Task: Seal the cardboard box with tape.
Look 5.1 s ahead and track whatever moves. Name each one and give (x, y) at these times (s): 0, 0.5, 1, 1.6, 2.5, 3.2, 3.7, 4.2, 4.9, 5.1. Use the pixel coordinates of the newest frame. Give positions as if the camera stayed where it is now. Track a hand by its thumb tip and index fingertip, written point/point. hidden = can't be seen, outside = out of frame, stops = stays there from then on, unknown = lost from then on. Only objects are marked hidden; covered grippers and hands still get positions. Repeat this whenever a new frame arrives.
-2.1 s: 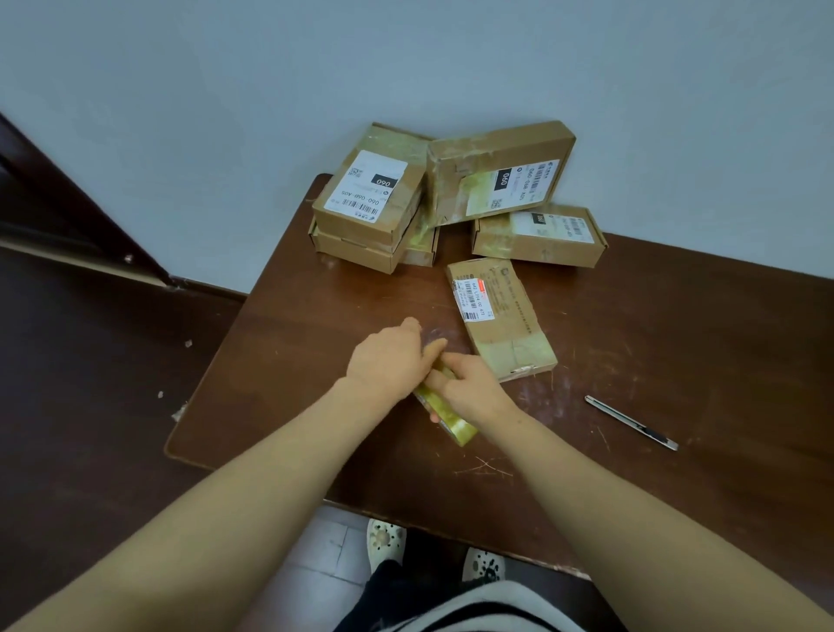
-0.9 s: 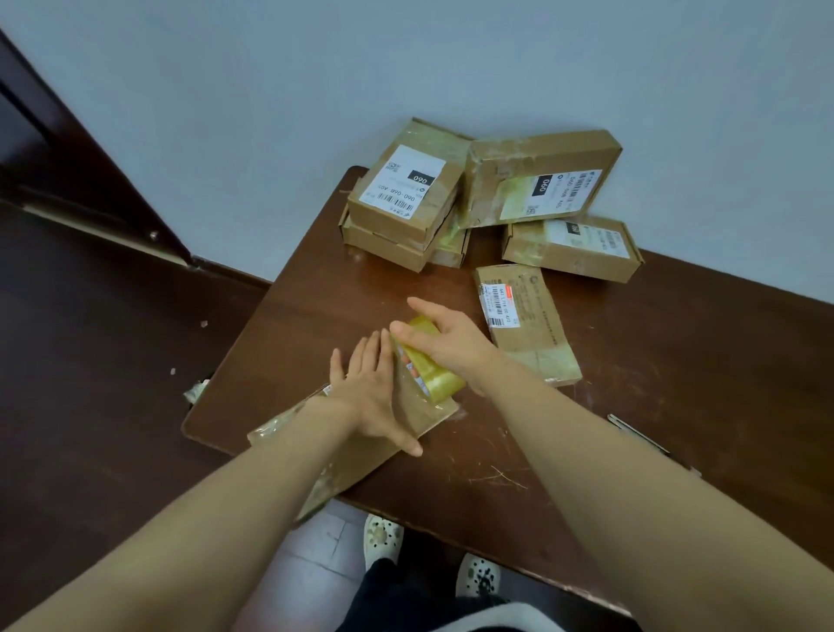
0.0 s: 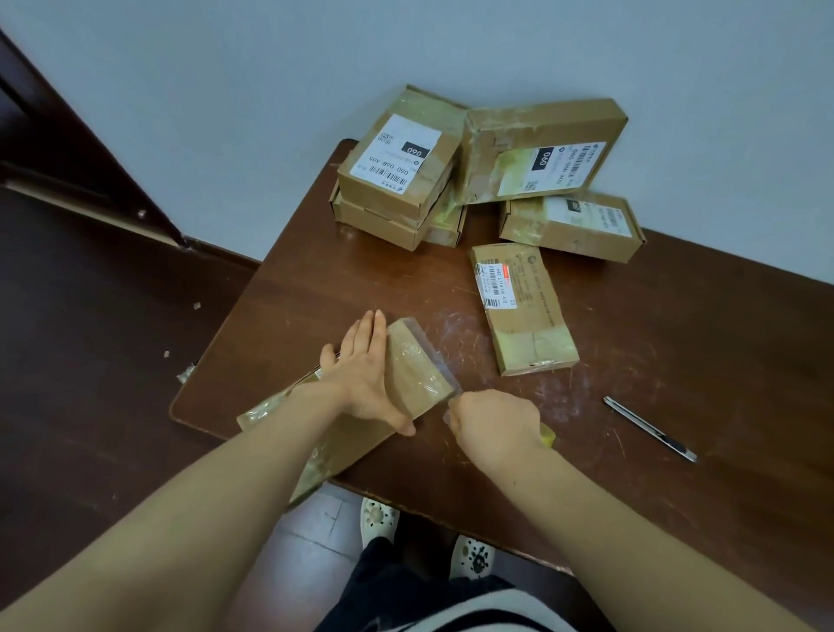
long flat cardboard box: (349, 409) (358, 405) (350, 401) (351, 412) (350, 414) (320, 389) (310, 374) (331, 404) (331, 385) (330, 383)
roll of yellowish clear tape: (519, 437) (523, 431) (521, 431) (518, 432) (514, 432) (482, 386) (466, 374) (453, 378) (426, 352) (428, 356)
left hand: (414, 435)/(381, 310) (467, 338)/(470, 315) (474, 374)/(446, 377) (427, 328)/(405, 342) (456, 363)/(468, 362) (409, 382)/(419, 316) (410, 328)/(405, 287) (387, 331)/(393, 315) (387, 318)/(391, 310) (391, 312)/(391, 308)
right hand: (456, 407)/(457, 413) (458, 399)/(457, 404) (459, 400)/(457, 400) (460, 404)/(453, 409) (455, 400)/(448, 404) (425, 321)/(437, 346) (417, 323)/(424, 289) (413, 338)/(423, 320) (391, 314)/(385, 311) (412, 322)/(391, 310)

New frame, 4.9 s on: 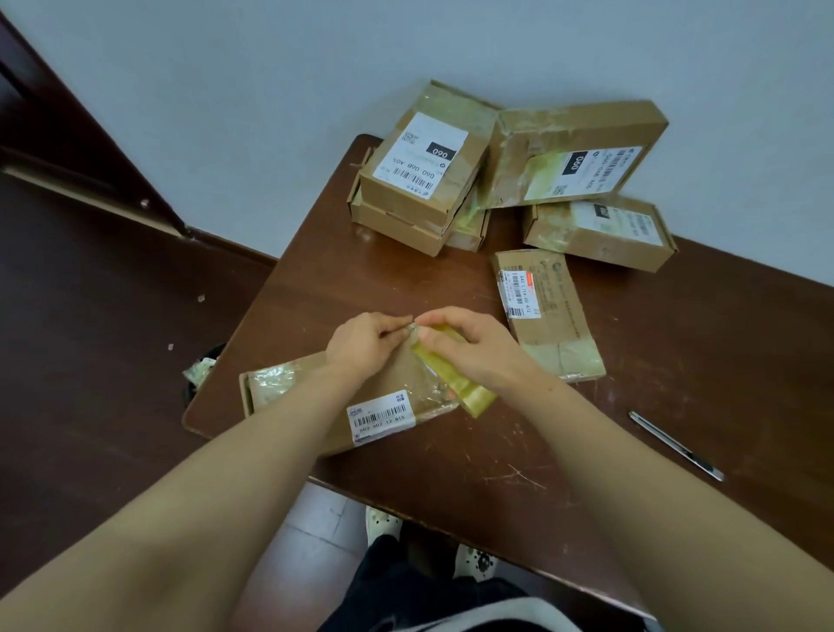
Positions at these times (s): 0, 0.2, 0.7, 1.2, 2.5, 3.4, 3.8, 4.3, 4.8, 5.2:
long flat cardboard box: (349, 397) (348, 396) (346, 391) (347, 392) (343, 403) (342, 391) (341, 395) (338, 403) (338, 403) (351, 431)
roll of yellowish clear tape: (455, 371) (458, 377) (488, 476) (487, 482) (486, 477) (474, 475) (473, 474) (485, 476) (487, 468) (505, 449)
left hand: (408, 329)/(411, 320) (411, 323)/(411, 317) (411, 324)/(410, 318) (400, 324)/(410, 314) (438, 318)/(422, 327) (482, 383)/(447, 397) (444, 348)/(425, 349) (449, 393)/(462, 377) (457, 408)/(466, 386) (426, 432)/(411, 342)
right hand: (419, 330)/(411, 327) (441, 340)/(419, 327) (462, 415)/(444, 400) (458, 419)/(442, 411) (467, 413)/(443, 409) (457, 415)/(443, 431) (454, 417)/(437, 425) (456, 409)/(440, 420) (456, 425)/(474, 392) (483, 394)/(469, 383)

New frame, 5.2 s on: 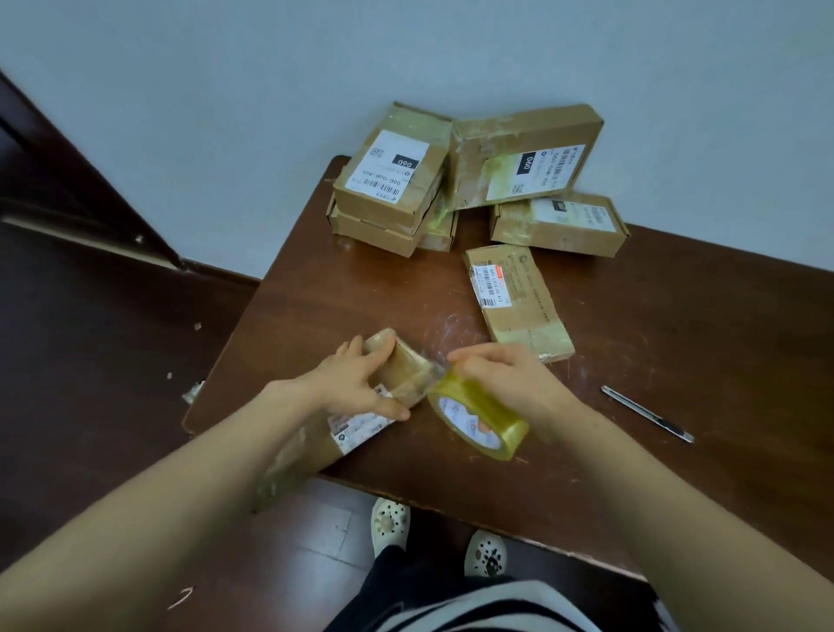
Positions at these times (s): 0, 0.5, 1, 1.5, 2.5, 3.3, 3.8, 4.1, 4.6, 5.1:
long flat cardboard box: (339, 417) (296, 376) (332, 411) (324, 382) (325, 380) (327, 382) (325, 380) stops
roll of yellowish clear tape: (477, 414) (427, 330) (446, 373) (421, 347) (462, 456) (476, 447) (486, 441) (488, 443) (485, 440) (460, 449)
left hand: (408, 412)/(391, 333) (365, 337)/(376, 281) (380, 343)/(374, 315) (400, 410)/(362, 307) (404, 399)/(364, 311) (416, 322)/(401, 299) (426, 324)/(403, 333) (443, 371)/(419, 371) (423, 356)/(397, 302) (426, 354)/(430, 339)
right hand: (453, 366)/(440, 358) (389, 272)/(391, 293) (401, 342)/(395, 325) (384, 319)/(378, 297) (420, 405)/(422, 416) (423, 403)/(423, 407) (423, 402)/(429, 407) (419, 401)/(427, 397) (419, 402)/(423, 401) (420, 393)/(419, 404)

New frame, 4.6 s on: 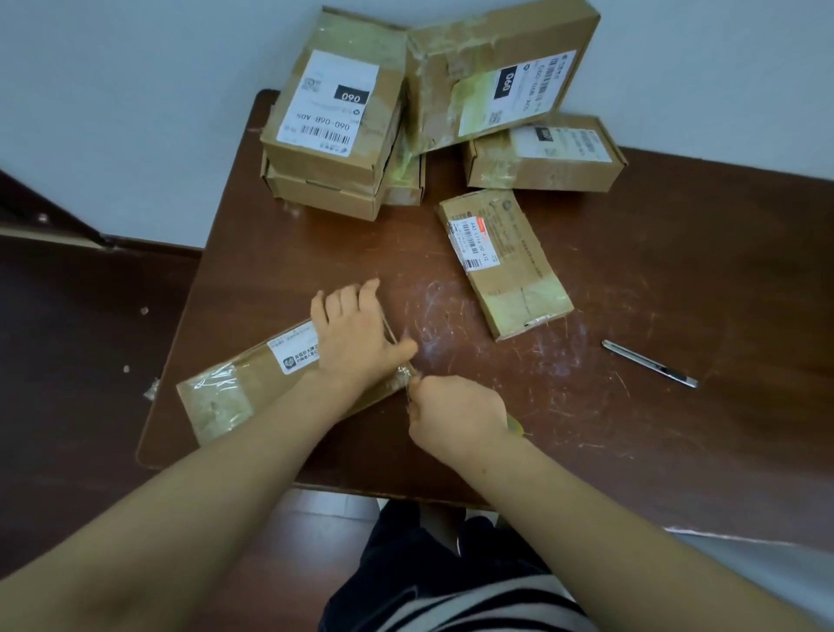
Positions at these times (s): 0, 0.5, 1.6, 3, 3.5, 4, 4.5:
long flat cardboard box: (293, 375) (297, 381) (275, 397) (286, 354) (292, 356) (292, 362) (284, 363)
roll of yellowish clear tape: (490, 430) (464, 445) (444, 349) (377, 308) (443, 452) (442, 443) (439, 445)
left hand: (407, 338)/(368, 278) (412, 340)/(413, 320) (367, 357)/(352, 272) (334, 281)/(336, 288) (338, 280)/(338, 278) (361, 279)/(362, 243) (396, 300)/(398, 280)
right hand: (411, 398)/(416, 394) (412, 391)/(412, 398) (409, 308)/(385, 272) (352, 294)/(338, 257) (404, 389)/(393, 379) (400, 384)/(394, 388) (393, 386)/(390, 387)

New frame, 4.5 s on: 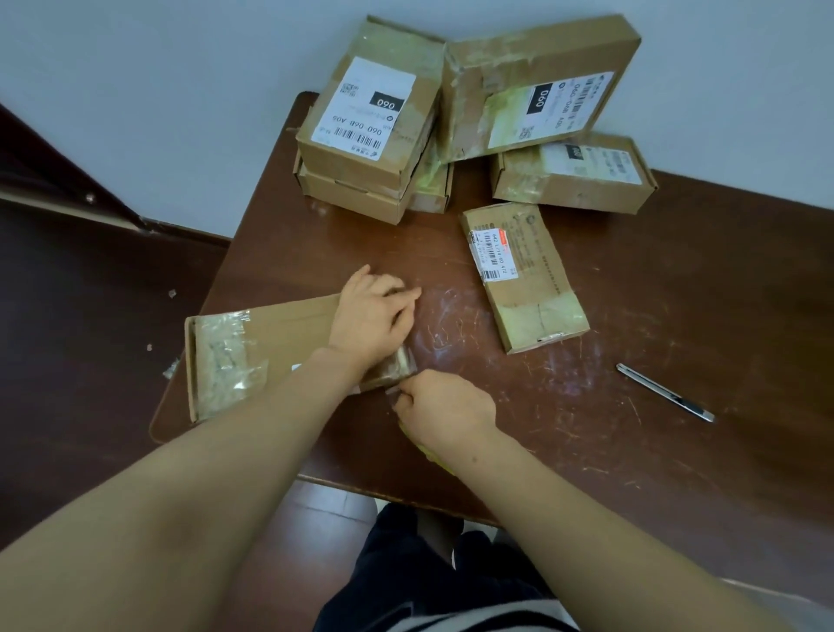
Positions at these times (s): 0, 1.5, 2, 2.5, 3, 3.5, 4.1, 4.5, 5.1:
long flat cardboard box: (297, 354) (291, 339) (291, 359) (296, 371) stops
roll of yellowish clear tape: (440, 452) (446, 453) (431, 444) (420, 454) (413, 457) (419, 460) (419, 459) (417, 457) (430, 506)
silver utility knife: (666, 392) (666, 392) (666, 392) (666, 392) (672, 398) (660, 376) (485, 349) (366, 337) (372, 336)
left hand: (412, 304)/(416, 285) (406, 318)/(400, 269) (434, 361)/(374, 295) (408, 410)/(405, 443) (404, 400)/(419, 417) (406, 404)/(419, 415) (390, 402)/(408, 411) (396, 399)/(406, 399) (408, 439)/(427, 460)
right hand: (400, 388)/(397, 389) (383, 399)/(388, 388) (398, 422)/(413, 375) (405, 436)/(389, 408) (670, 401)/(666, 360) (656, 369)/(637, 370) (478, 350)/(484, 384) (376, 373)/(384, 359) (368, 354)/(391, 337)

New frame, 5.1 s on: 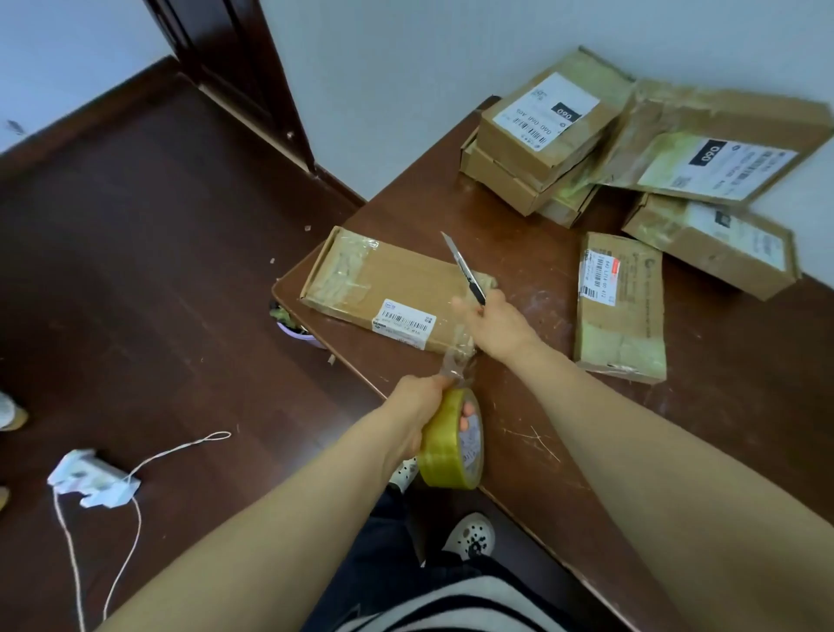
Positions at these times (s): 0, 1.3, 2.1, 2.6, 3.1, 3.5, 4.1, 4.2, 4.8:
long flat cardboard box: (394, 291) (400, 312) stops
roll of yellowish clear tape: (451, 439) (451, 429) (419, 469) (414, 433) (487, 384) (562, 374) (645, 393) (651, 397) (679, 407)
silver utility knife: (470, 279) (576, 423) stops
left hand: (458, 378)/(466, 403) (449, 382)/(467, 388) (427, 407)/(441, 420) (423, 369)/(432, 379) (520, 345)/(507, 331) (603, 346)/(571, 308) (677, 321)/(672, 337) (686, 319)/(683, 334) (710, 329)/(704, 345)
right hand: (457, 299)/(479, 300) (557, 386)/(554, 368) (456, 382)/(461, 349) (473, 348)/(456, 323) (520, 304)/(527, 326) (588, 305)/(604, 331) (707, 328)/(696, 329) (724, 331)/(715, 320) (738, 348)/(752, 329)

